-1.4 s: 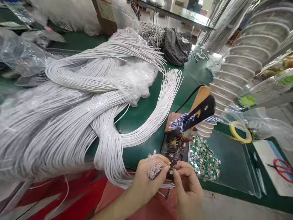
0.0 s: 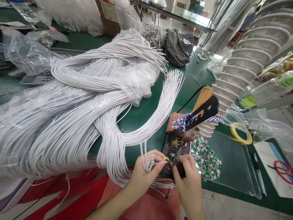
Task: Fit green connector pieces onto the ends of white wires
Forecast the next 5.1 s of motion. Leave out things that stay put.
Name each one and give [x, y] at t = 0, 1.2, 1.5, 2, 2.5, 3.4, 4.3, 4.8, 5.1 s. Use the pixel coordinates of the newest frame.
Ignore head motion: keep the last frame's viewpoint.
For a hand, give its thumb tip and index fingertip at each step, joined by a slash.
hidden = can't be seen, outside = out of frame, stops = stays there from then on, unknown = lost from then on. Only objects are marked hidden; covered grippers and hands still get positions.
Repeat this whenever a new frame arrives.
bunch of white wires: [148, 164] [148, 164] [149, 164] [154, 166] [154, 167] [155, 170] [155, 170] [158, 172] [158, 171]
small green connector: [172, 161] [170, 161] [171, 163] [173, 171] [172, 169] [173, 167] [172, 171] [173, 172] [173, 173]
left hand: [164, 161]/[165, 168] [163, 161]/[165, 168] [165, 162]/[166, 169] [168, 166]/[170, 174] [168, 165]/[169, 175] [167, 166]/[170, 173] [168, 167]/[169, 175] [168, 168]/[165, 182] [168, 170]/[165, 182]
right hand: [178, 163]/[175, 161] [174, 161]/[173, 165] [176, 162]/[175, 168] [176, 171]/[175, 168] [173, 171]/[174, 171] [174, 172]/[176, 174] [174, 171]/[174, 172] [178, 171]/[177, 166] [174, 175]/[173, 169]

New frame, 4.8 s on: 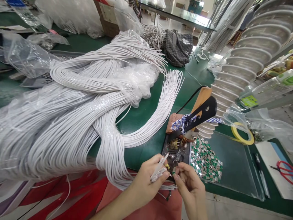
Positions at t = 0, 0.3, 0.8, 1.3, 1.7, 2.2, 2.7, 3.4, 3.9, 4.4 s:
bunch of white wires: [157, 174] [157, 173] [157, 175] [156, 168] [157, 169] [156, 170] [157, 169] [151, 173] [139, 186] [128, 190]
small green connector: [174, 174] [173, 175] [173, 173] [172, 167] [173, 170] [173, 170] [172, 169] [168, 170] [165, 187] [202, 195]
left hand: [168, 170]/[165, 184] [168, 172]/[165, 184] [167, 173]/[167, 183] [167, 166]/[165, 174] [167, 166]/[165, 175] [167, 166]/[168, 177] [167, 166]/[167, 176] [163, 170]/[162, 181] [155, 178]/[160, 189] [144, 192]/[139, 204]
right hand: [178, 173]/[177, 168] [174, 177]/[173, 171] [180, 175]/[182, 180] [182, 171]/[181, 172] [176, 173]/[176, 176] [178, 171]/[177, 176] [175, 173]/[177, 178] [173, 177]/[173, 185] [165, 188]/[164, 197] [202, 198]/[201, 201]

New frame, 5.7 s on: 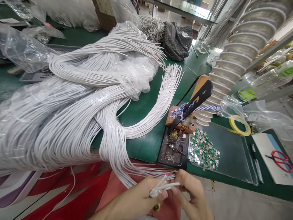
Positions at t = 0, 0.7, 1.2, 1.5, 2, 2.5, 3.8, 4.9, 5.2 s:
bunch of white wires: [158, 189] [158, 162] [156, 163] [157, 164] [159, 163] [155, 160] [152, 156] [155, 160] [156, 157]
small green connector: hidden hidden hidden hidden [201, 150] [174, 164] [174, 165] [171, 163] [171, 161]
left hand: [170, 191]/[169, 205] [171, 168]/[165, 181] [170, 173]/[171, 173] [171, 172]/[171, 174] [170, 171]/[169, 174] [169, 167]/[168, 171] [169, 161]/[168, 166] [167, 160]/[166, 166] [166, 157]/[165, 163]
right hand: [174, 187]/[173, 196] [171, 172]/[168, 176] [180, 170]/[178, 177] [199, 151]/[199, 153] [202, 151]/[204, 151] [175, 162]/[176, 165] [177, 165]/[178, 165] [181, 163]/[178, 165] [178, 161]/[177, 167]

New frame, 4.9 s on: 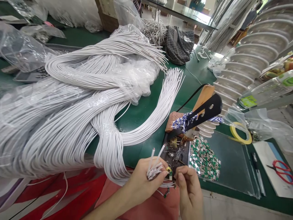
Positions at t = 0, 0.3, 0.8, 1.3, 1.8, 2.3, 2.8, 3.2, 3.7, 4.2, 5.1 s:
bunch of white wires: [154, 170] [155, 167] [157, 167] [153, 165] [156, 167] [156, 167] [154, 163] [153, 163] [152, 164] [147, 187] [153, 196]
small green connector: [171, 175] [171, 172] [173, 170] [170, 170] [170, 170] [171, 169] [171, 167] [171, 167] [171, 169] [168, 188] hidden
left hand: [166, 171]/[165, 178] [166, 168]/[164, 175] [166, 166]/[167, 173] [164, 166]/[163, 174] [167, 169]/[166, 175] [166, 166]/[162, 176] [167, 164]/[164, 174] [167, 165]/[165, 174] [166, 165]/[163, 176] [162, 184]/[163, 198] [167, 209]/[170, 204]
right hand: [181, 174]/[177, 176] [179, 173]/[177, 179] [176, 171]/[176, 176] [175, 173]/[174, 182] [172, 171]/[171, 172] [182, 171]/[179, 177] [174, 171]/[173, 176] [174, 171]/[174, 176] [176, 173]/[174, 177] [167, 193]/[165, 193] [156, 202]/[156, 200]

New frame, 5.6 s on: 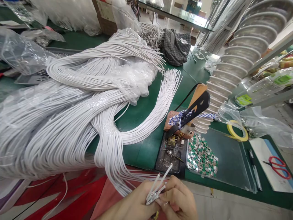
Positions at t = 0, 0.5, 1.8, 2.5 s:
bunch of white wires: [151, 191] [148, 189] [152, 170] [153, 172]
right hand: [160, 198]/[160, 205] [170, 193]/[170, 197] [167, 179]/[166, 184] [169, 183]/[168, 190]

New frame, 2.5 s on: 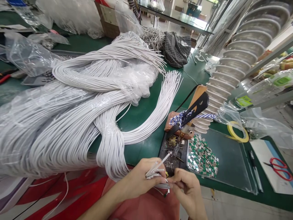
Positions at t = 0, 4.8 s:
bunch of white wires: [154, 172] [145, 169]
left hand: [168, 180]/[165, 184] [163, 169]/[161, 171]

